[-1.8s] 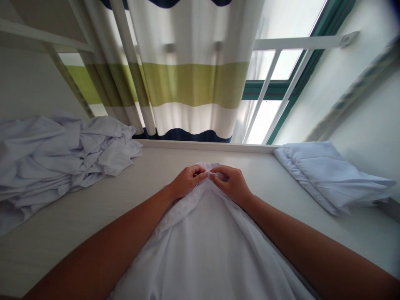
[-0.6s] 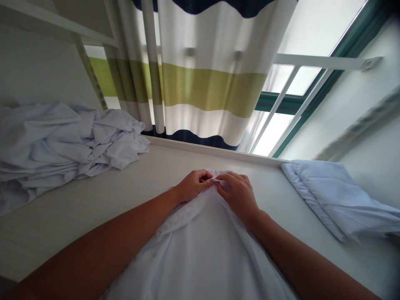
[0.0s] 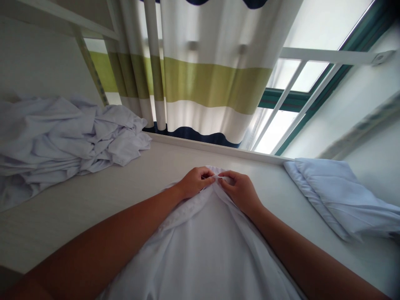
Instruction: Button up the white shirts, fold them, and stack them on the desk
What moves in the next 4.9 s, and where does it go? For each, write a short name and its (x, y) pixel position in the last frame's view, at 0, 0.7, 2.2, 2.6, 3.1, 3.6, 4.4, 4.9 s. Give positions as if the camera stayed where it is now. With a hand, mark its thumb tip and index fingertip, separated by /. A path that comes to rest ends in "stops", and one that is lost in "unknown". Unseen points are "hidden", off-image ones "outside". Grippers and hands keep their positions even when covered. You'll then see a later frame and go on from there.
white button-up shirt: (206, 242) (208, 243) (208, 243) (209, 244) (210, 244) (210, 246) (209, 250) (210, 246)
left hand: (216, 178)/(217, 180) (216, 178)/(217, 180) (218, 179)/(217, 181) (219, 180)/(216, 180) (218, 180)/(218, 181) (216, 177)/(215, 179) (216, 175)/(214, 181) (212, 168)/(213, 169)
right hand: (221, 180)/(218, 177) (220, 178)/(218, 178) (222, 178)/(220, 177) (222, 179)/(219, 178) (221, 181)/(220, 178) (222, 179)/(225, 172) stops

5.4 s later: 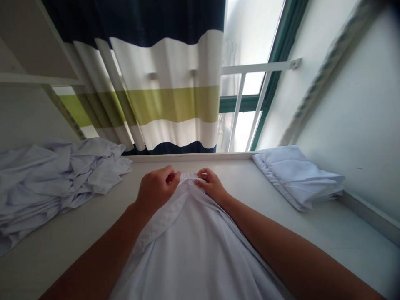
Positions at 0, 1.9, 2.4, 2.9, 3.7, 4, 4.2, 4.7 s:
white button-up shirt: (197, 246) (193, 273) (193, 274) (203, 284) (180, 268) (181, 254) (180, 255) (181, 260)
left hand: (180, 175)/(171, 185) (177, 211)/(174, 210) (182, 210)/(179, 211) (185, 213)/(181, 209) (187, 194)/(183, 193) (189, 201)/(188, 197) stops

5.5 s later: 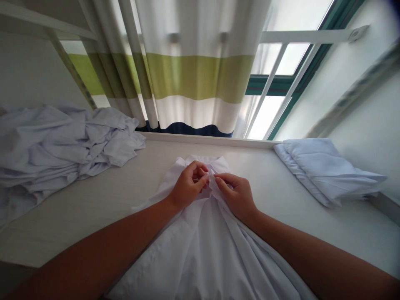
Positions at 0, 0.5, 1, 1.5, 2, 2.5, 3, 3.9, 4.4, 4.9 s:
white button-up shirt: (208, 237) (203, 236) (203, 236) (207, 235) (210, 235) (210, 236) (211, 235) (215, 233) stops
left hand: (211, 176)/(207, 173) (210, 177)/(205, 176) (210, 175)/(203, 176) (210, 178)/(206, 176) (212, 182)/(208, 177) stops

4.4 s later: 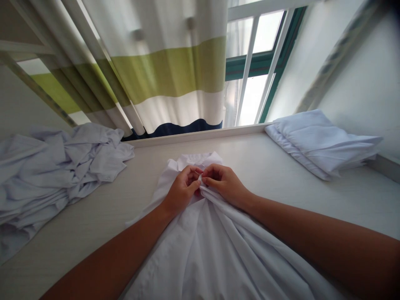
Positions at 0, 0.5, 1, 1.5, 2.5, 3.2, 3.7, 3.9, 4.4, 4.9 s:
left hand: (203, 181)/(203, 174) (204, 179)/(199, 175) (202, 176)/(200, 176) (204, 179)/(200, 180) (205, 179)/(197, 180) (204, 179)/(197, 181) (206, 180)/(199, 182) (206, 180)/(198, 181) (205, 184)/(197, 182) (207, 186)/(201, 175)
right hand: (204, 180)/(204, 179) (204, 179)/(204, 179) (204, 178)/(202, 177) (204, 178)/(203, 178) (203, 180)/(197, 177) (203, 179)/(196, 176) (203, 180)/(200, 178) stops

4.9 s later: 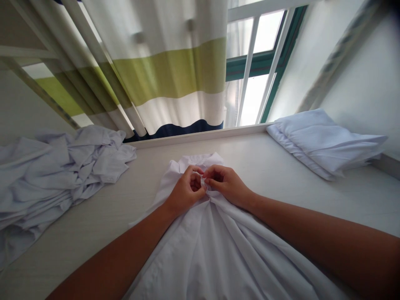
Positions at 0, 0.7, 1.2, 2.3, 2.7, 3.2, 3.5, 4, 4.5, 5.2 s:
white button-up shirt: (215, 235) (215, 235) (214, 236) (215, 237) (214, 236) (215, 236) (214, 237) (215, 238) (223, 246) (218, 262)
left hand: (209, 187)/(203, 176) (206, 190)/(206, 177) (204, 189)/(208, 177) (208, 186)/(207, 174) (206, 183)/(205, 175) (206, 181)/(200, 172) (206, 180)/(202, 174) (210, 186)/(203, 175) (203, 188)/(189, 198) (157, 214)/(156, 224)
right hand: (206, 182)/(205, 180) (206, 185)/(206, 183) (206, 187)/(208, 185) (208, 182)/(211, 181) (206, 178)/(210, 177) (205, 179)/(211, 178) (206, 178)/(212, 178) (205, 181)/(210, 180) (207, 170)/(211, 175) (220, 192)/(228, 190)

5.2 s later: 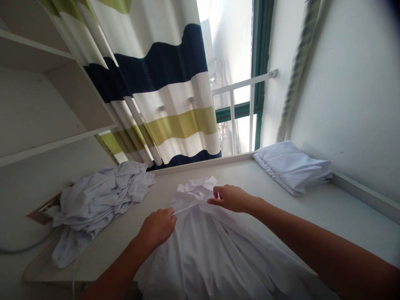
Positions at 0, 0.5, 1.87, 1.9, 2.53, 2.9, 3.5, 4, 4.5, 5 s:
white button-up shirt: (209, 248) (214, 258) (204, 228) (205, 229) (210, 233) stops
left hand: (173, 217)/(172, 224) (189, 210)/(190, 211) (202, 201)/(199, 203) (203, 202)/(199, 204) (202, 199)/(199, 195) (203, 198)/(200, 196) (202, 195)/(197, 193) (202, 195)/(196, 193) (202, 195)/(196, 193) (203, 196)/(198, 196)
right hand: (210, 203)/(217, 202) (223, 204)/(225, 207) (204, 195)/(206, 194) (204, 196)/(205, 195) (206, 198)/(207, 198) (206, 197)/(204, 197) (205, 195)/(203, 194) (206, 194)/(202, 194) (205, 196)/(201, 194) (205, 198)/(203, 198)

